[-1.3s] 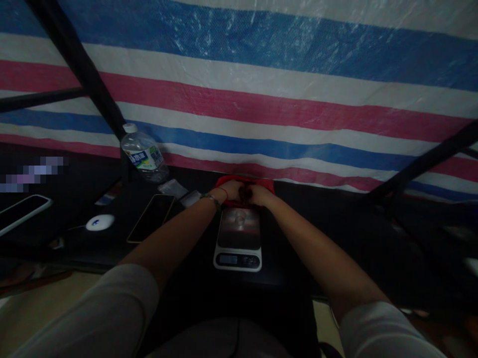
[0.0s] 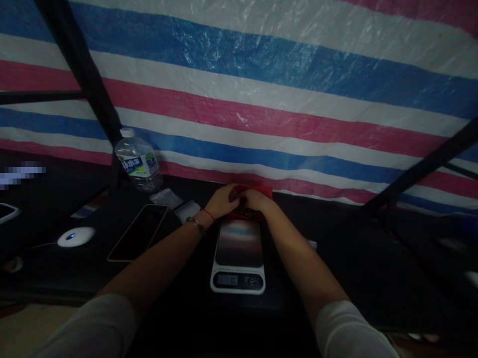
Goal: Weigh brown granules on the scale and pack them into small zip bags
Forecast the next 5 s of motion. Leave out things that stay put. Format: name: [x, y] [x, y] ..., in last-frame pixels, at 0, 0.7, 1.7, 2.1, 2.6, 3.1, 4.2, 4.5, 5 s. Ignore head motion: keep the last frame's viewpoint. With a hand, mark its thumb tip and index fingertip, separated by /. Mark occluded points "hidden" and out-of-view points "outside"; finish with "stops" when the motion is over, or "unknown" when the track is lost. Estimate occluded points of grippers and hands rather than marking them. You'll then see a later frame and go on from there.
white digital scale: [239, 256] [239, 256] [239, 256] [239, 256] [239, 256] [239, 256] [241, 275] stops
small clear cup: [238, 197] [235, 200] [233, 195] [235, 200] [234, 197] [231, 192] stops
left hand: [238, 200]/[242, 187] [239, 206]/[241, 196] [237, 201]/[236, 189] [236, 205]/[240, 195] [239, 203]/[242, 192] [234, 195]/[233, 182] stops
right hand: [245, 204]/[237, 202] [241, 199]/[236, 193] [243, 213]/[238, 200] [248, 202]/[243, 199] [241, 197]/[236, 187] [238, 212]/[238, 208] [234, 230]/[228, 221] [240, 221]/[234, 225] [227, 244]/[223, 217]

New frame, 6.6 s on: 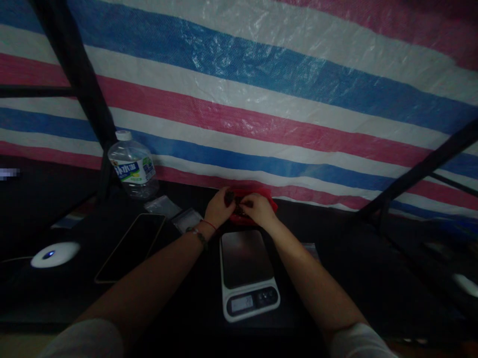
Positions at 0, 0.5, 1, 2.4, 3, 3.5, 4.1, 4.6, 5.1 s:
small clear cup: [229, 198] [237, 205] [234, 203] [250, 241] stops
left hand: [233, 201]/[232, 189] [242, 210]/[244, 199] [238, 206]/[237, 197] [253, 253]/[262, 226] [240, 211]/[232, 217] [243, 213]/[236, 219] [240, 211]/[240, 212] [240, 210]/[239, 213] [257, 237]/[262, 223]
right hand: [241, 206]/[239, 206] [247, 199]/[244, 201] [237, 239]/[239, 235] [271, 220]/[266, 223] [265, 222]/[263, 222] [257, 214]/[252, 213] [254, 216]/[248, 213] [256, 214]/[250, 211] [257, 212]/[252, 211]

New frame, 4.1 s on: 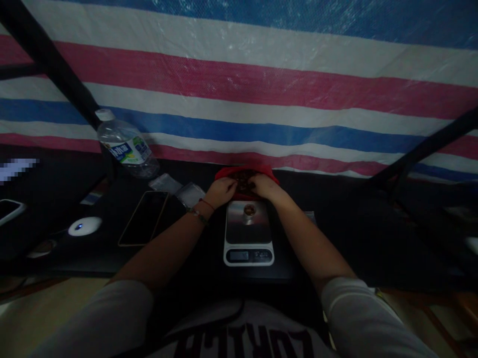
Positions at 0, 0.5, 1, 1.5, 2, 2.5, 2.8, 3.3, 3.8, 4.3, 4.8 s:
small clear cup: [249, 213] [249, 213] [249, 211] [246, 187] [243, 179] [244, 180] [242, 180] [244, 180] [249, 175] [237, 180] [238, 183]
left hand: [237, 184]/[238, 186] [237, 184]/[238, 186] [250, 209]/[256, 195] [242, 174]/[252, 178] [239, 169]/[247, 170] [233, 163]/[246, 168] [235, 155]/[254, 167] [246, 160]/[261, 160] unknown
right hand: [253, 189]/[247, 186] [255, 186]/[249, 184] [255, 185]/[250, 184] [252, 198]/[252, 180] [247, 179]/[247, 177] [242, 188]/[239, 178] [240, 184]/[240, 179] [239, 188]/[238, 180] [245, 182]/[245, 173] [246, 187]/[241, 180] [249, 182]/[243, 182]

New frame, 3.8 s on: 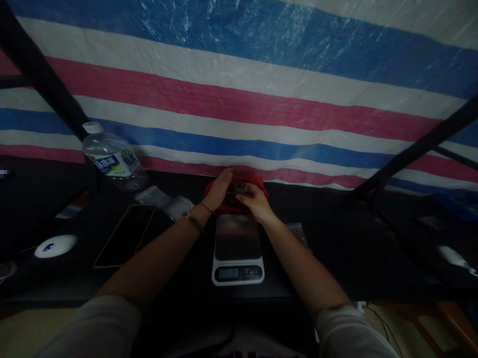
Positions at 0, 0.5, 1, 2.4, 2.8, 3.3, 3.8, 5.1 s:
small clear cup: [240, 189] [228, 193] [228, 197] [228, 197] [229, 198] [228, 200] [229, 200] [226, 198]
right hand: [235, 197]/[236, 187] [237, 200]/[232, 193] [239, 196]/[233, 196] [236, 194]/[229, 193] [237, 194]/[230, 187] [233, 198]/[230, 201] [236, 192]/[233, 194] [238, 191]/[235, 192]

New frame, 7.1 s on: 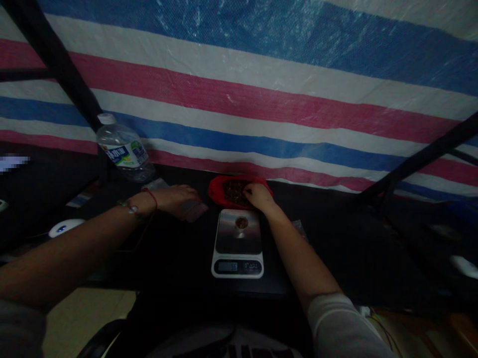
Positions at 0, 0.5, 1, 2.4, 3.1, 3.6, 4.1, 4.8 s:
small clear cup: [241, 226] [241, 226] [241, 226] [241, 226] [241, 226] [246, 217] [253, 200] [238, 195]
small clear zip bag: [193, 209] [191, 200] [236, 187] [228, 179] [227, 195] [229, 195] stops
left hand: [190, 206]/[194, 192] [194, 211]/[205, 192] [241, 198]/[244, 172] [233, 191]/[233, 193] [232, 201]/[232, 185] [236, 206]/[233, 186] [237, 209]/[235, 190] [238, 207]/[237, 186]
right hand: [245, 192]/[243, 192] [241, 188]/[237, 189] [238, 186]/[238, 191] [237, 189]/[229, 188] [241, 197]/[241, 194] [242, 225]/[238, 214] [248, 206]/[250, 195] [237, 199]/[231, 186]

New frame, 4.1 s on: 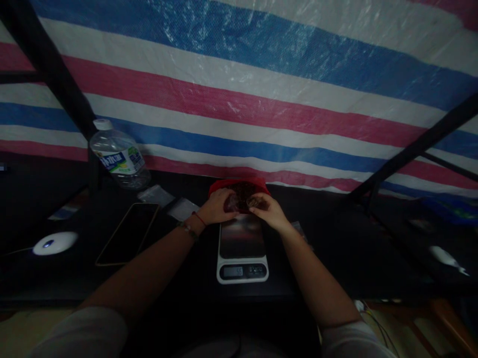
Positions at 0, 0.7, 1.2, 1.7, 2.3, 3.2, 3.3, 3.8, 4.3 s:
small clear cup: [255, 204] [240, 200] [245, 209] [243, 222] [243, 222] [238, 221] [232, 207] [229, 197] [227, 196]
small clear zip bag: [232, 203] [233, 201] [221, 193] [216, 190] [217, 189] [236, 217] [231, 204] [228, 194] [227, 194]
left hand: [239, 214]/[236, 195] [240, 211]/[238, 190] [231, 197]/[225, 183] [223, 192]/[218, 179] [225, 193]/[216, 177] [240, 226]/[242, 218] [236, 213]/[239, 206] [234, 200]/[229, 193] [233, 198]/[228, 191]
right hand: [250, 210]/[251, 198] [240, 203]/[234, 190] [246, 218]/[240, 204] [239, 200]/[234, 191] [236, 199]/[229, 198] [234, 202]/[230, 200] [235, 201]/[231, 201] [235, 189]/[231, 184] [233, 192]/[227, 190]

